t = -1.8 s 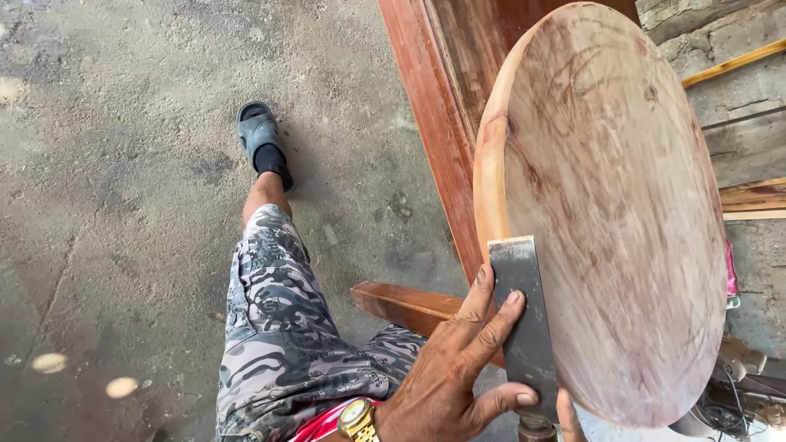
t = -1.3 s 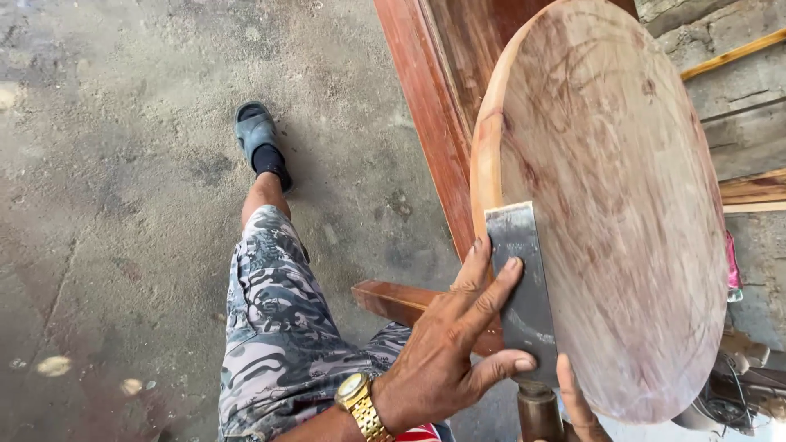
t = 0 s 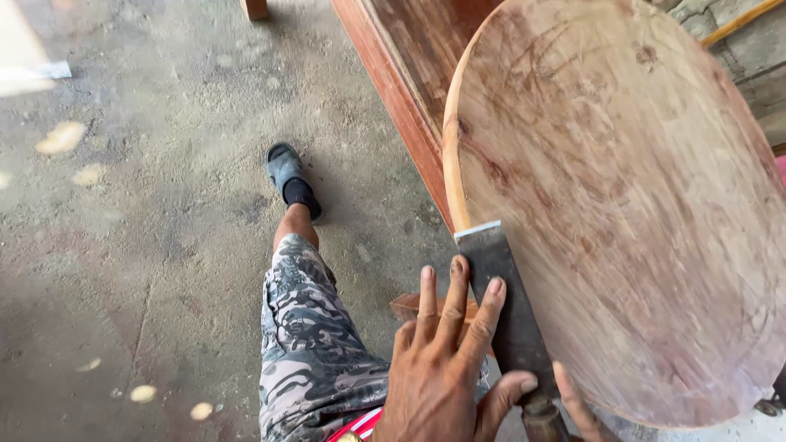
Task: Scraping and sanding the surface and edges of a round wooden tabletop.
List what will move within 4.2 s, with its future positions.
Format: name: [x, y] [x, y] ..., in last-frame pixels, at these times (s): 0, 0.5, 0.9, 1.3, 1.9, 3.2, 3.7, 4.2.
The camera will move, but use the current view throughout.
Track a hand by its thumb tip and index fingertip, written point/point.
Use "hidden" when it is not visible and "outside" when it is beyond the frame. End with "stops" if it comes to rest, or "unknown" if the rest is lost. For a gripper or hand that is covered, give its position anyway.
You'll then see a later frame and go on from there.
wide metal scraper with wooden handle: [516, 334] [516, 329] [504, 302] [507, 309] [502, 293] hidden hidden [537, 405]
left hand: [535, 384]/[494, 286] [531, 376]/[491, 277] [518, 342]/[478, 249] [514, 347]/[476, 254] [510, 327]/[476, 237] [471, 150]/[449, 93] [499, 344]/[436, 268] [496, 345]/[485, 343]
right hand: [575, 403]/[549, 375] [566, 373]/[549, 349] [566, 428]/[552, 361] [561, 407]/[550, 345] [554, 393]/[548, 339] unknown

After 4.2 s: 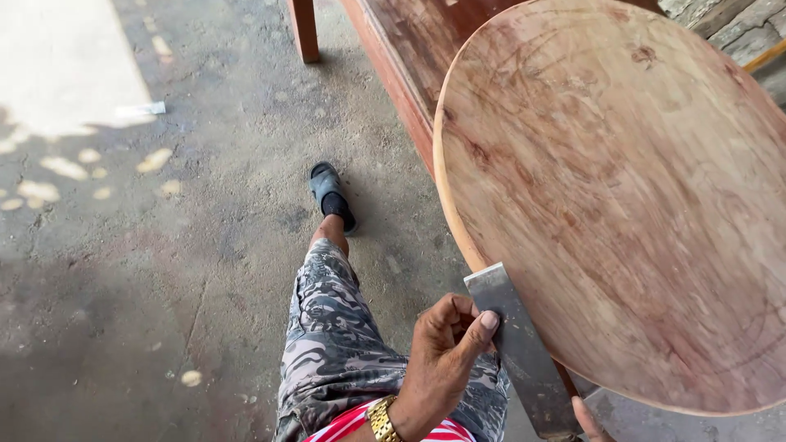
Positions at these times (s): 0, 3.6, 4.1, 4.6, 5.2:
wide metal scraper with wooden handle: [531, 372] hidden outside [730, 336] [646, 254]
left hand: [490, 314]/[485, 317] [454, 252]/[448, 217] outside/[600, 406] [519, 273]/[436, 219] [478, 226]/[428, 155]

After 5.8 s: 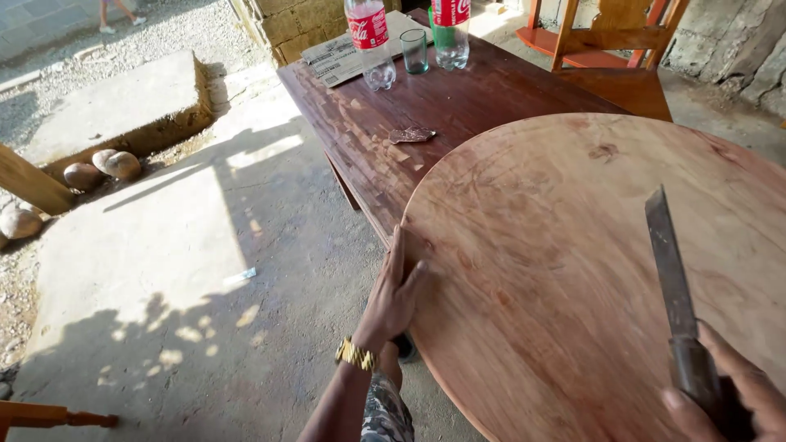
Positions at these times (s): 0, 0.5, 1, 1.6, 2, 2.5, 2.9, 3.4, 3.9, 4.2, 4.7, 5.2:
wide metal scraper with wooden handle: hidden hidden [492, 343] [502, 345] [493, 338] [493, 335] [491, 337] [484, 327] [476, 321] [477, 315] [482, 317] [488, 334]
left hand: [422, 261]/[397, 222] [393, 277]/[390, 243] [414, 289]/[423, 253] [424, 295]/[423, 253] [421, 289]/[421, 248] [419, 282]/[421, 244] [420, 283]/[421, 246] [414, 280]/[418, 244] [414, 281]/[417, 246] [414, 279]/[415, 243] [413, 276]/[411, 239] [414, 284]/[412, 245]

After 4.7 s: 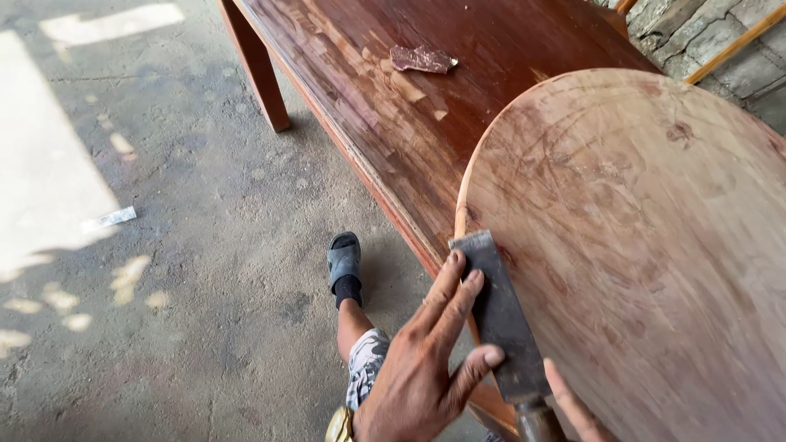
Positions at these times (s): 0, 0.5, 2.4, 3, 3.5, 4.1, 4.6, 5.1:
wide metal scraper with wooden handle: [508, 343] [513, 361] [510, 343] [513, 339] [510, 330] [521, 360] [523, 344] [513, 311]
left hand: [502, 355]/[473, 277] [506, 369]/[476, 288] [503, 357]/[476, 280] [503, 347]/[477, 273] [501, 345]/[478, 271] [506, 366]/[478, 288] [507, 361]/[484, 281] [493, 316]/[473, 245]
right hand: [563, 385]/[541, 362] [564, 374]/[539, 360] outside/[554, 396] [564, 419]/[552, 367] [566, 428]/[549, 371] [595, 367]/[554, 352] [582, 386]/[562, 349] outside/[565, 382]

